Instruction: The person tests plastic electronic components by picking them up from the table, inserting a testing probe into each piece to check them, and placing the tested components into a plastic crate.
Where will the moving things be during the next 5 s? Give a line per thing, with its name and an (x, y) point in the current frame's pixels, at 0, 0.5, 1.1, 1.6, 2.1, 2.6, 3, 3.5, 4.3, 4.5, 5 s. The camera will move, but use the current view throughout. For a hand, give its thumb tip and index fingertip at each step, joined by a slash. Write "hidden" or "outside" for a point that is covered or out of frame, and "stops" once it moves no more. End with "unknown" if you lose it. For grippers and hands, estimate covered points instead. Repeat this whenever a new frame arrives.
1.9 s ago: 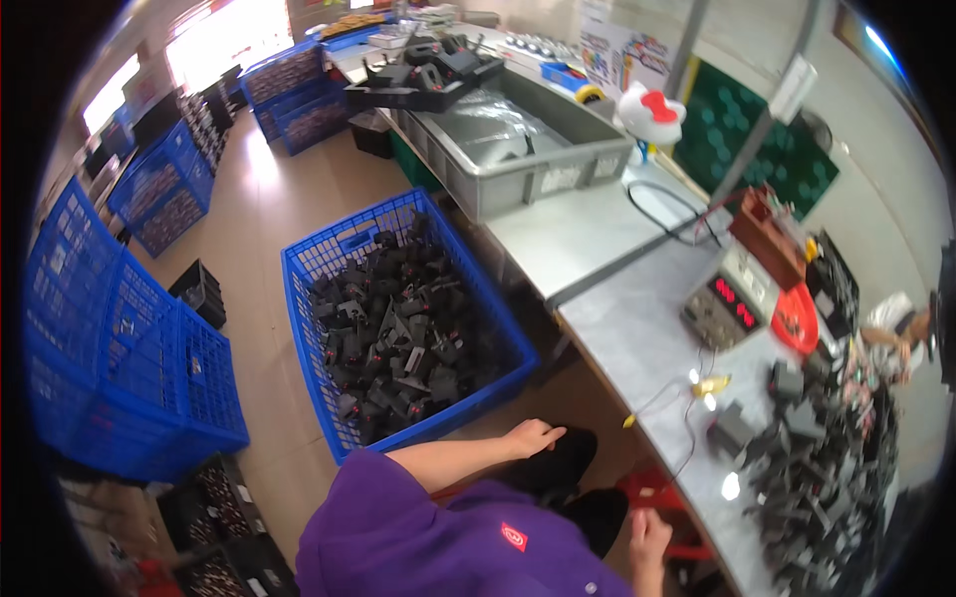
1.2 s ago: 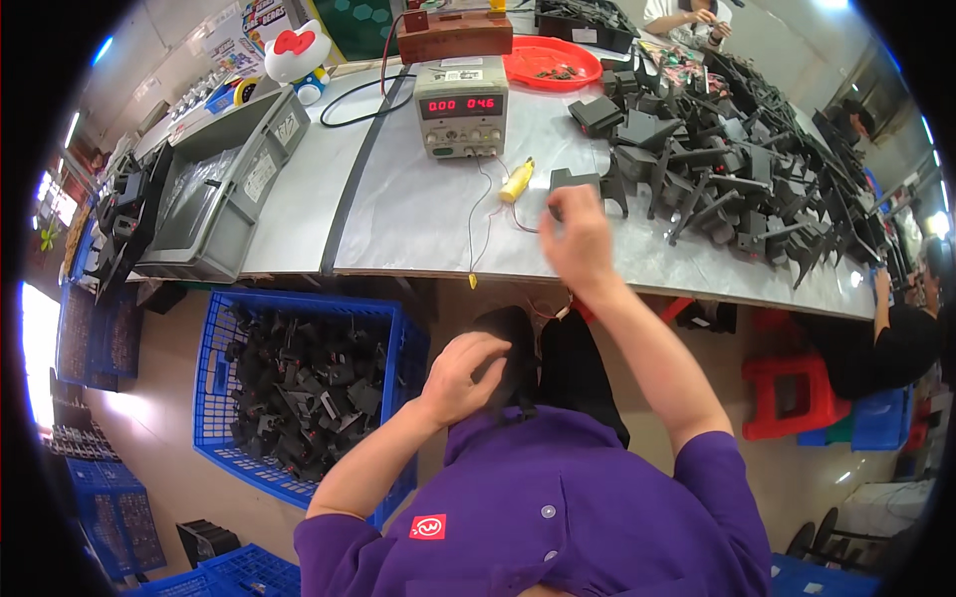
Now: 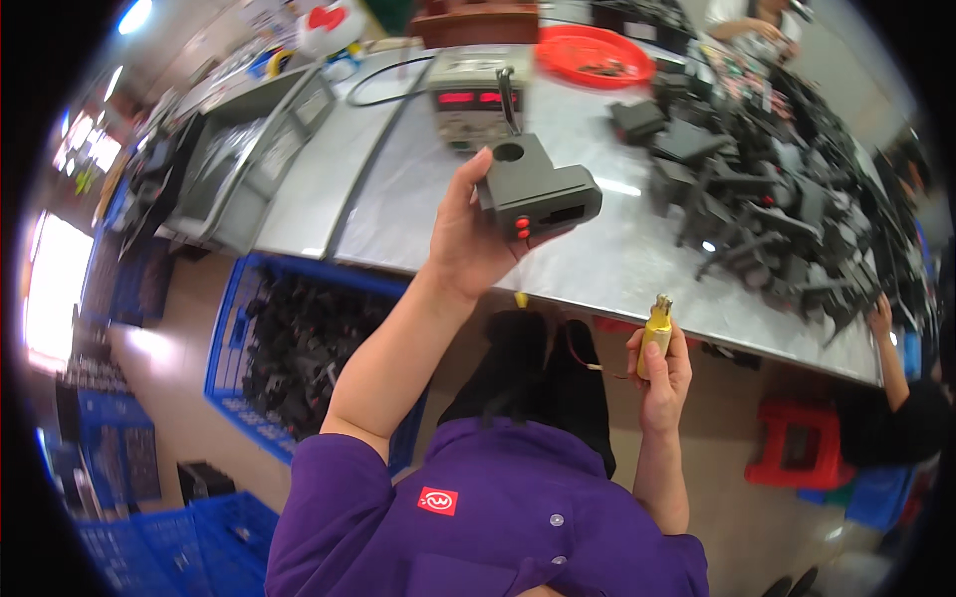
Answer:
yellow wired test probe: (656, 339) (511, 308) (537, 299) (505, 322) (498, 312) (486, 313) (499, 316) (535, 315) (553, 325) (554, 327) (536, 336)
dark gray finned plastic component: (530, 185) (402, 260) (405, 254) (433, 266) (443, 260) (447, 251) (452, 245) (470, 242) (514, 245) (512, 253) (487, 264)
left hand: (485, 149)/(544, 154) (359, 241)/(399, 231) (356, 239)/(409, 217) (404, 236)/(440, 236) (431, 235)/(456, 238) (438, 231)/(464, 233) (435, 227)/(459, 221) (476, 261)/(465, 221) (505, 280)/(477, 228) (459, 252)/(434, 207) (444, 228)/(442, 202)
right hand: (650, 343)/(653, 312) (496, 321)/(507, 282) (518, 316)/(535, 279) (493, 330)/(498, 295) (483, 319)/(486, 298) (478, 314)/(487, 282) (483, 327)/(505, 260) (531, 318)/(537, 257) (568, 302)/(531, 304) (574, 303)/(539, 305) (551, 314)/(501, 304)

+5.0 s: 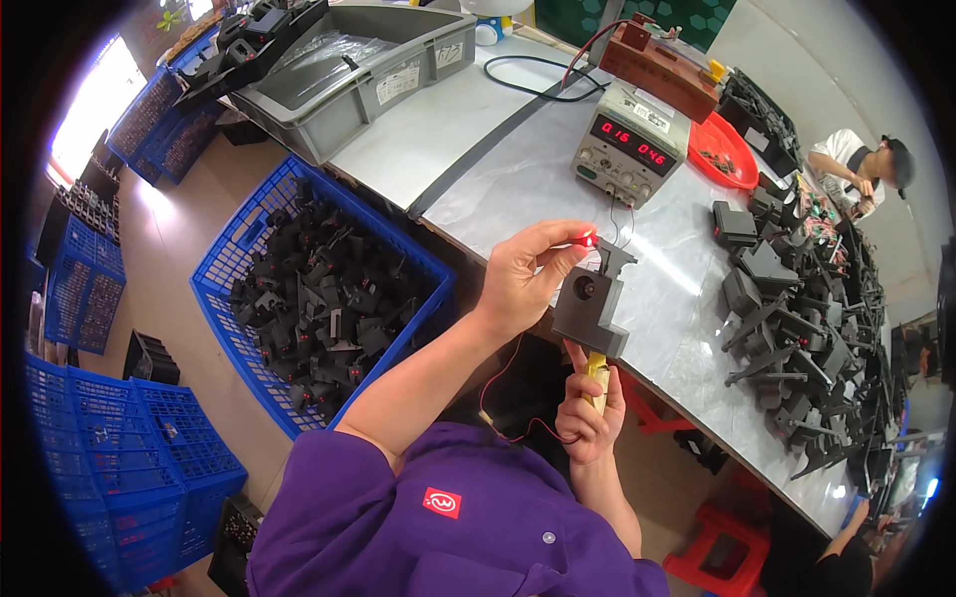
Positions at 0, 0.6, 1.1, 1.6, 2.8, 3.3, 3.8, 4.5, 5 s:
yellow wired test probe: (596, 382) (589, 377) (586, 379) (578, 376) (509, 368) (529, 363) (557, 362) (703, 312) (702, 304)
dark gray finned plastic component: (592, 303) (583, 301) (578, 301) (583, 289) (503, 276) (520, 260) (549, 274) (606, 312) (592, 444)
left hand: (578, 254)/(587, 230) (544, 244)/(551, 231) (537, 244)/(540, 233) (549, 269)/(549, 247) (504, 260)/(546, 250) (502, 248)/(552, 236) (536, 256)/(548, 245) (591, 348)/(614, 279) (596, 401)/(597, 393)
right hand: (615, 368)/(576, 340) (610, 364)/(575, 341) (607, 362)/(576, 344) (599, 364)/(577, 337) (496, 391)/(500, 354) (516, 381)/(528, 345) (557, 376)/(557, 343) (696, 306)/(711, 288) (628, 400)/(620, 382)

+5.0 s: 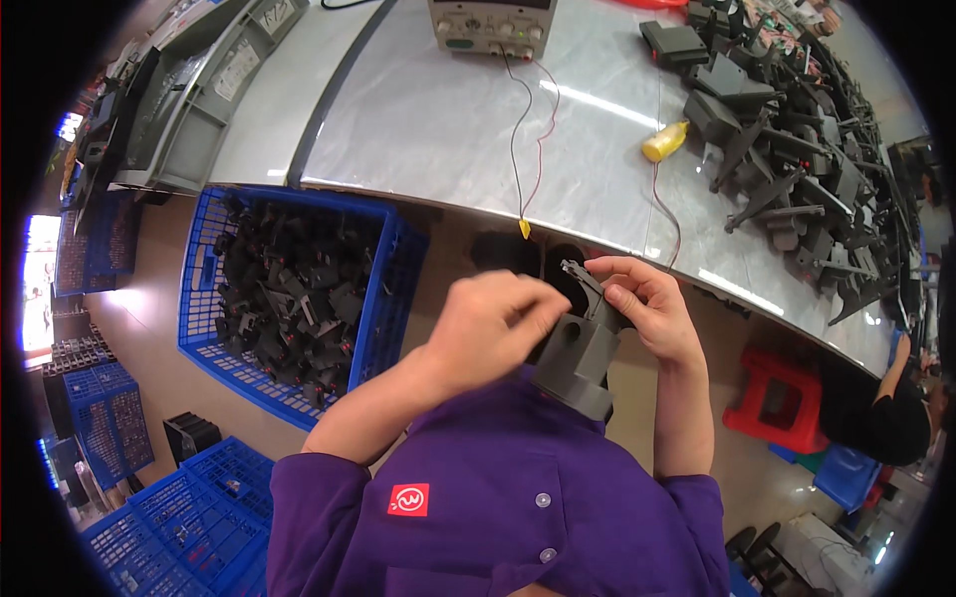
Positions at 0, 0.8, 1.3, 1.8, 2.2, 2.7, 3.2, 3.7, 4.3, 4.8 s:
dark gray finned plastic component: (578, 355) (538, 354) (568, 393) (548, 409) (545, 414) (544, 416) (540, 416) (537, 417) (534, 414) (544, 413)
left hand: (557, 310)/(557, 297) (532, 322)/(540, 311) (528, 297)/(537, 285) (528, 323)/(531, 305) (532, 334)/(531, 314) (524, 334)/(521, 315) (516, 327)/(518, 316) (518, 332)/(519, 322) (530, 328)/(542, 309) (557, 330)/(573, 312)
right hand: (604, 289)/(589, 269) (548, 336)/(554, 323) (558, 310)/(552, 300) (552, 327)/(546, 308) (552, 330)/(549, 313) (547, 335)/(544, 319) (542, 334)/(538, 317) (541, 335)/(539, 319) (546, 334)/(547, 316) (584, 328)/(584, 305)

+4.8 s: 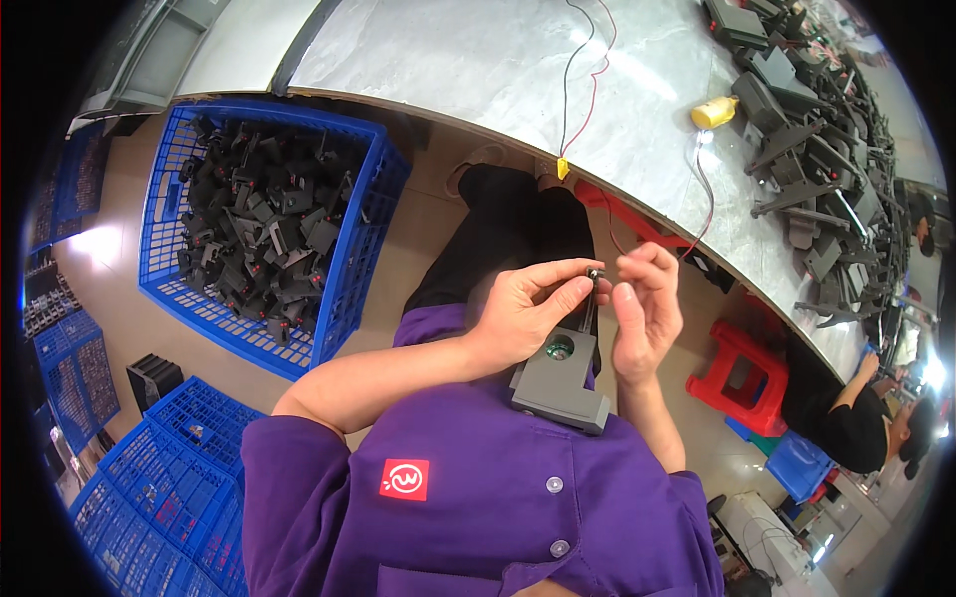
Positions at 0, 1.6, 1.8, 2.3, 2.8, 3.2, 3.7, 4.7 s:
dark gray finned plastic component: (559, 376) (561, 390) (561, 392) (561, 393) (559, 391) (557, 393) (556, 396) (555, 401)
left hand: (584, 286)/(601, 268) (600, 297)/(612, 282) (598, 299)/(608, 287) (599, 297)/(600, 288) (596, 298)/(603, 291) (593, 301)/(605, 286) (594, 305)/(603, 292) (594, 307)/(599, 298)
right hand: (615, 289)/(619, 264) (617, 300)/(651, 291) (617, 301)/(663, 300) (610, 296)/(657, 294) (610, 296)/(656, 291) (609, 301)/(655, 293) (608, 306)/(662, 319) (604, 309)/(656, 310)

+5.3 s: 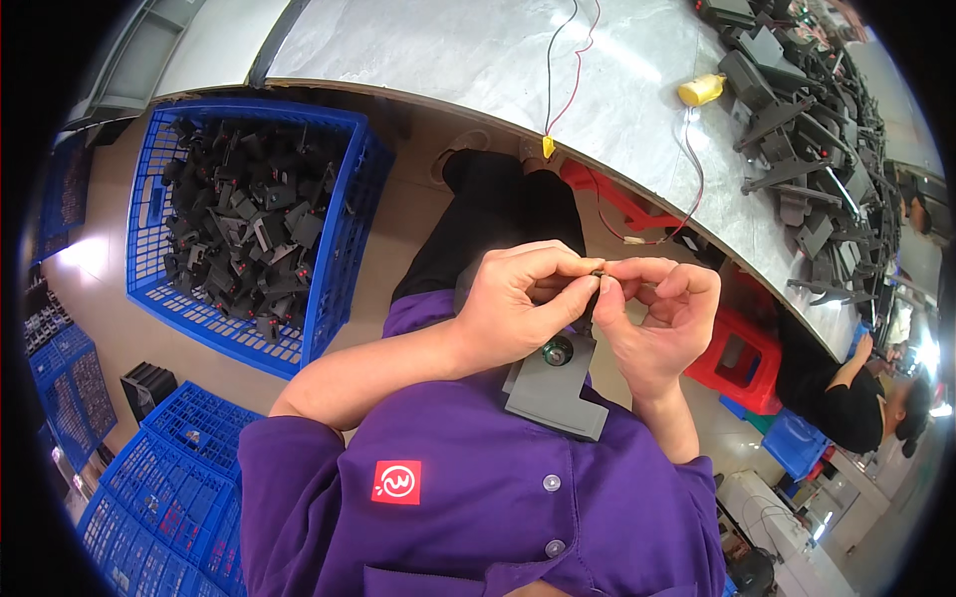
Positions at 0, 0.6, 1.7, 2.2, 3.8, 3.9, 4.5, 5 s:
dark gray finned plastic component: (554, 382) (553, 379) (553, 372) (553, 360) (337, 144) (335, 142) (365, 139) (364, 157)
left hand: (588, 283)/(598, 276) (589, 279)/(601, 269) (584, 281)/(601, 253) (595, 273)/(601, 240) (261, 146)/(342, 80) (265, 144)/(341, 79) (292, 133)/(376, 79) (300, 150)/(377, 95)
right hand: (604, 281)/(658, 285) (612, 284)/(660, 287) (606, 280)/(657, 259) (603, 263)/(645, 209) unknown

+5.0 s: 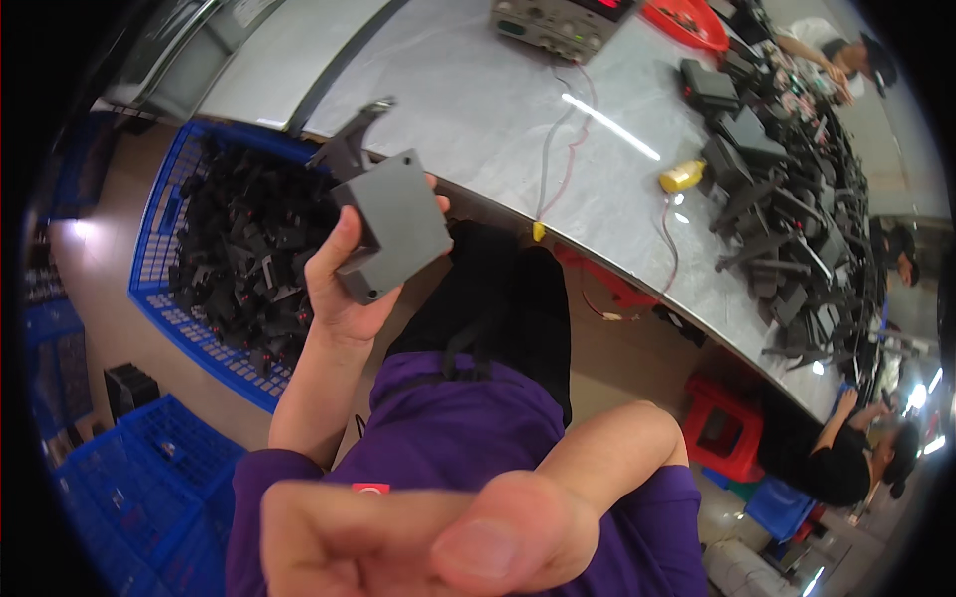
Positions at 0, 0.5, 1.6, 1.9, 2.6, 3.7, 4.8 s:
yellow wired test probe: (681, 176) (681, 176) (681, 176) (681, 176) (681, 176) (681, 176) (686, 239)
dark gray finned plastic component: (390, 222) (356, 247) (312, 237) (320, 242) (327, 232) (189, 284) hidden
dark gray finned plastic component: (708, 87) (708, 87) (708, 87) (708, 87) (708, 87) (708, 87) (723, 99)
left hand: (341, 206)/(406, 169) (313, 244)/(373, 202) (299, 236)/(314, 211) (307, 245)/(320, 218) (291, 226)/(337, 202) (187, 287)/(192, 284) (701, 120)/(705, 75)
right hand: (291, 486)/(280, 566) (306, 429)/(236, 588) (342, 452)/(325, 408) (450, 353)/(455, 313) (448, 335)/(450, 317) (670, 231)/(683, 210) (662, 252)/(674, 245)

